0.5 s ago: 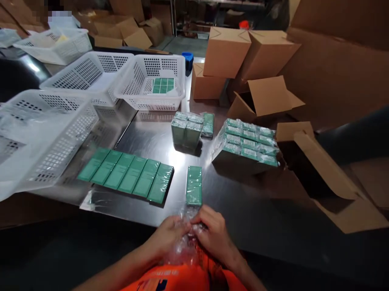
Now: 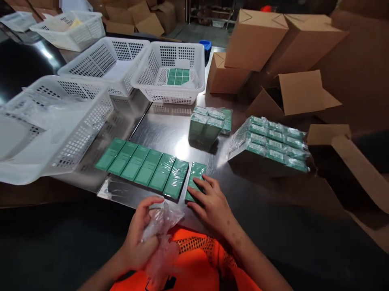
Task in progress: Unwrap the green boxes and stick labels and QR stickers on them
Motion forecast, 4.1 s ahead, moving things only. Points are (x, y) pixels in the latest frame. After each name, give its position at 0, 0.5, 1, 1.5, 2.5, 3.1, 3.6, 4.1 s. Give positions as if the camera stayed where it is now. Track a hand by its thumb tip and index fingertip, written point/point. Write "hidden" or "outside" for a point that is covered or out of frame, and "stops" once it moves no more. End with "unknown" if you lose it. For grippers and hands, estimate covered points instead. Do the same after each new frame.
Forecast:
green box: hidden hidden hidden (194, 195) (203, 185) stops
crumpled clear plastic wrap: (160, 234) (165, 237) (187, 241) (184, 220) (182, 223) hidden hidden (177, 225)
left hand: (162, 231)/(163, 204) (173, 218)/(177, 211) (188, 217)/(181, 234) (194, 186)/(197, 184) (181, 220)/(192, 220) unknown
right hand: (192, 201)/(189, 189) (175, 199)/(178, 188) (202, 124)/(196, 121) (208, 233)/(204, 213) (222, 150)/(221, 137) (221, 110)/(217, 109) (212, 102)/(210, 100) (200, 107)/(200, 108)

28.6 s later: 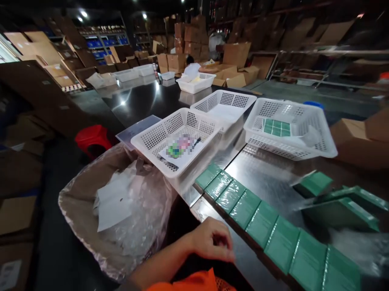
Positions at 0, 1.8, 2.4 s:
green box: hidden (381, 233) outside

